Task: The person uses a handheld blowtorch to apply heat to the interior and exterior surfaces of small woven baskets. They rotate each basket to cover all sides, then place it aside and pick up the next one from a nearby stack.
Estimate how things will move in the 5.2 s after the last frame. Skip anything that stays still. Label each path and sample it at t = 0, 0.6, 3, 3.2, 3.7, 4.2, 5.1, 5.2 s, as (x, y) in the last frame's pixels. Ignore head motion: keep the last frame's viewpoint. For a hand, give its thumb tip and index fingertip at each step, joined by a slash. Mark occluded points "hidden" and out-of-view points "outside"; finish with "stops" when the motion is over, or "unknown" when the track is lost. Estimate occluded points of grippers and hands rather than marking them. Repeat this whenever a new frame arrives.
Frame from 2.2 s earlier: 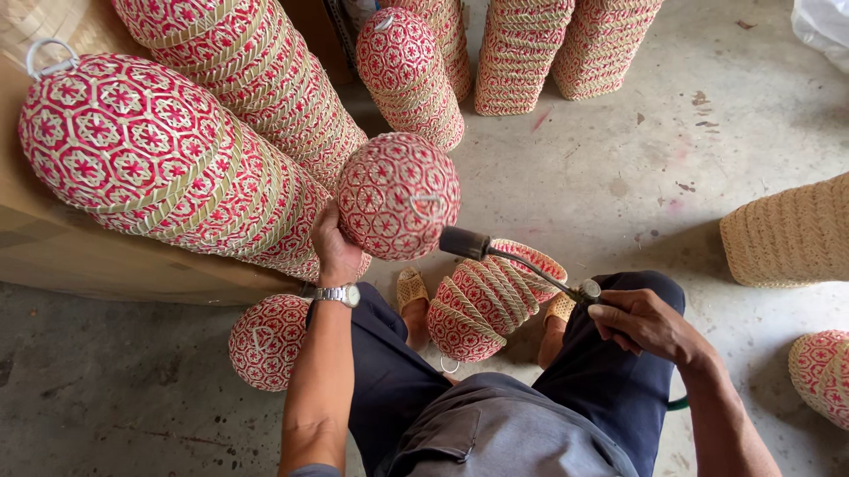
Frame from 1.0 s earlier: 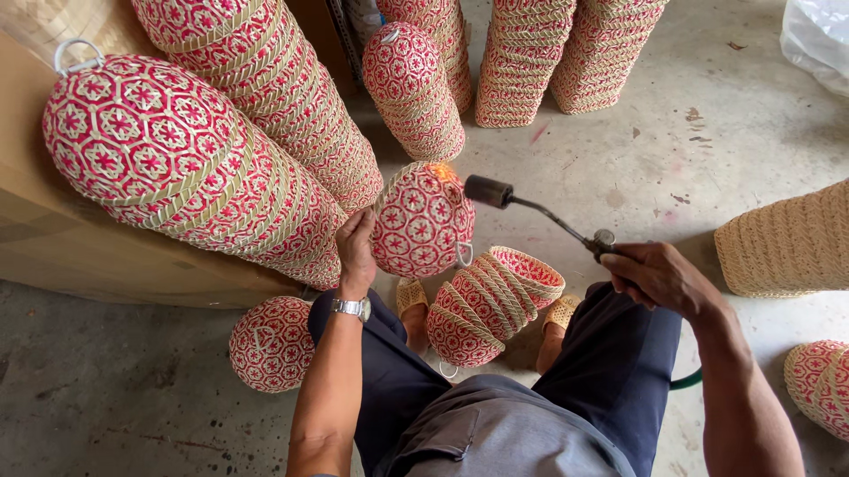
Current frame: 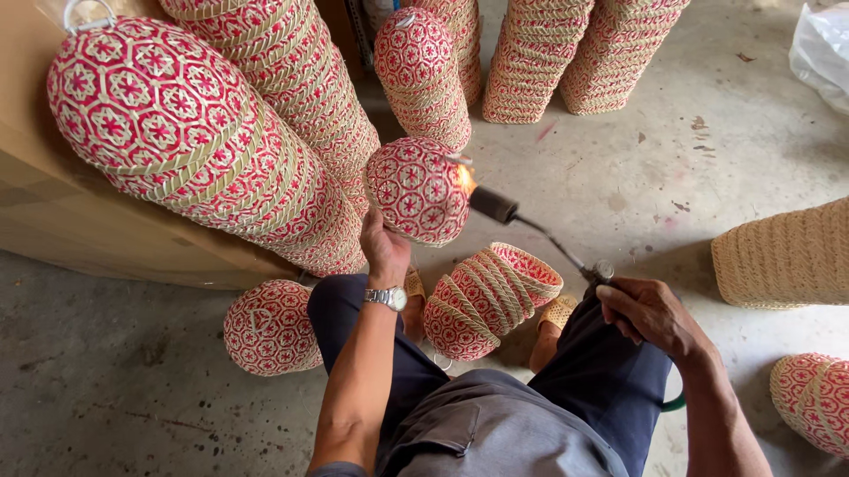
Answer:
handheld blowtorch: (554, 244) (524, 255) hidden (579, 115) (632, 154) (576, 148) (570, 126) (554, 132)
red patterned woven basket: (417, 191) (421, 188) (280, 306) (265, 308) (258, 322) stops
red patterned woven basket: hidden hidden hidden hidden hidden (515, 252) (524, 189) (520, 194)
red patterned woven basket: (527, 270) (527, 270) (527, 270) (527, 270) (527, 270) (532, 244) (547, 232) (551, 230)
left hand: (371, 209)/(379, 195) (376, 201)/(385, 194) (272, 302)/(226, 291) (259, 296)/(220, 288) (434, 246)/(427, 230) (549, 284)/(553, 262) (510, 192)/(512, 186) (509, 185)/(510, 179)
right hand: (602, 292)/(609, 318) (580, 285)/(597, 310) unknown

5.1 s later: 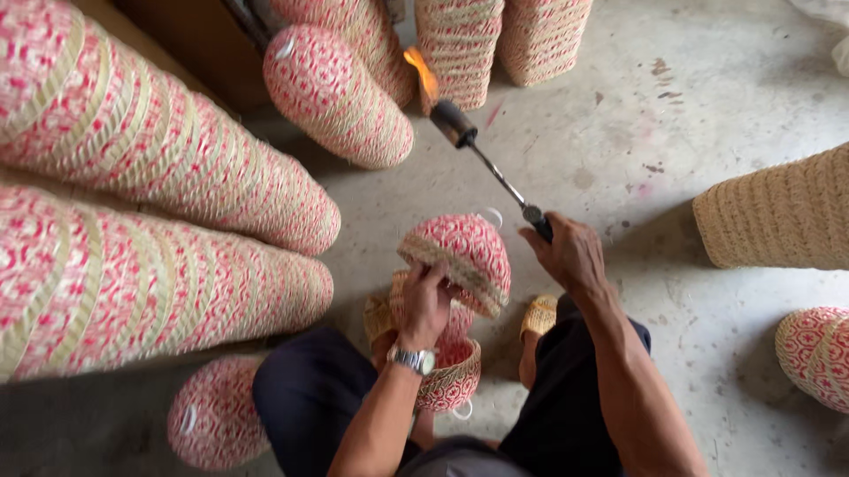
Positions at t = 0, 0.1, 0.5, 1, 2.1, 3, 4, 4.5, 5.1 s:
handheld blowtorch: (499, 174) (478, 192) (422, 226) (441, 223) (483, 345) (491, 347) (448, 341) (465, 361) (455, 377)
red patterned woven basket: (458, 258) (450, 271) (426, 300) (409, 347) (290, 271) (288, 258) (328, 307) (317, 285) (314, 311)
red patterned woven basket: (479, 325) (476, 334) (457, 388) outside stops
left hand: (441, 266)/(444, 255) (435, 265)/(437, 253) (409, 290)/(412, 293) (368, 343)/(382, 355) (205, 320)/(228, 288) (196, 309)/(221, 279) (275, 318)/(290, 332) (265, 306)/(276, 289) (239, 328)/(290, 308)
right hand: (519, 237)/(541, 232) (500, 248)/(527, 235) (438, 301)/(487, 277) (471, 282)/(506, 264) (547, 382)/(583, 409) (549, 391)/(567, 415) (512, 379)/(532, 386) (527, 401)/(545, 410) (518, 407)/(526, 404)

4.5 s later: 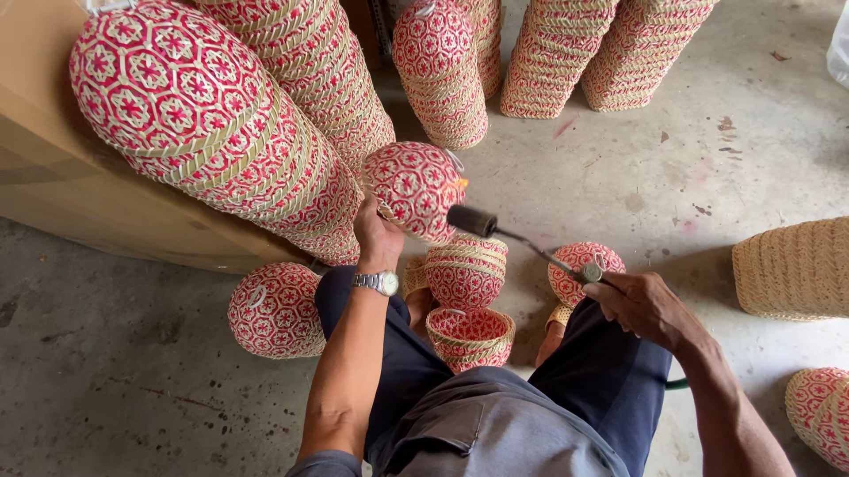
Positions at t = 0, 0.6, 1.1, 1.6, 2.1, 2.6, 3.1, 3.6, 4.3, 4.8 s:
handheld blowtorch: (541, 252) (534, 258) (570, 231) (552, 239) (582, 208) (569, 167) (573, 170) (587, 178) (513, 252) (525, 255)
red patterned woven basket: (413, 189) (428, 189) (413, 187) (418, 183) (423, 173) (498, 210) (539, 248) (515, 264) (446, 181) (411, 181)
left hand: (368, 195)/(378, 185) (371, 185)/(407, 184) (347, 198)/(367, 183) (415, 215)/(426, 211) (434, 241)/(444, 230) (510, 287)/(519, 271) (515, 232)/(496, 193) (459, 239)/(458, 242) (417, 235)/(412, 220) (409, 240)/(393, 228)
right hand: (592, 284)/(601, 300) (588, 281)/(589, 288) (607, 267)/(622, 300) (601, 272)/(616, 304) (618, 250)/(627, 274) (565, 235)/(598, 239) (594, 232)/(613, 224) (602, 239)/(618, 236) (554, 284)/(562, 280) (564, 290)/(565, 281)

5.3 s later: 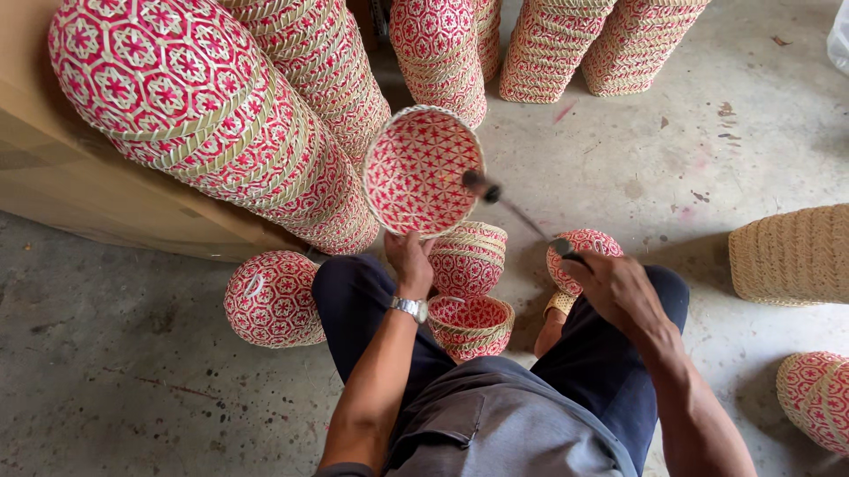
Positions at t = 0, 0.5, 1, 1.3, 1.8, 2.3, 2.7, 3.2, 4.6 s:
handheld blowtorch: (529, 221) (553, 231) (559, 218) (566, 203) (509, 218) (560, 157) (546, 165) (589, 216) (552, 209)
red patterned woven basket: (423, 172) (416, 171) (435, 183) (450, 193) (489, 203) (496, 260) (504, 236) (454, 212) (404, 183)
left hand: (417, 230)/(402, 214) (404, 228)/(394, 211) (409, 231)/(404, 219) (416, 229)/(417, 221) (435, 228)/(440, 223) (441, 208)/(433, 203) (537, 297)/(517, 254) (410, 216)/(418, 225) (351, 201)/(360, 190)
right hand: (565, 269)/(568, 263) (591, 270)/(594, 278) (593, 259)/(600, 265) (593, 246)/(603, 252) (550, 255)/(557, 250) (562, 224)/(597, 233) (566, 220)/(581, 222) (632, 258)/(642, 283) (612, 254)/(627, 268)

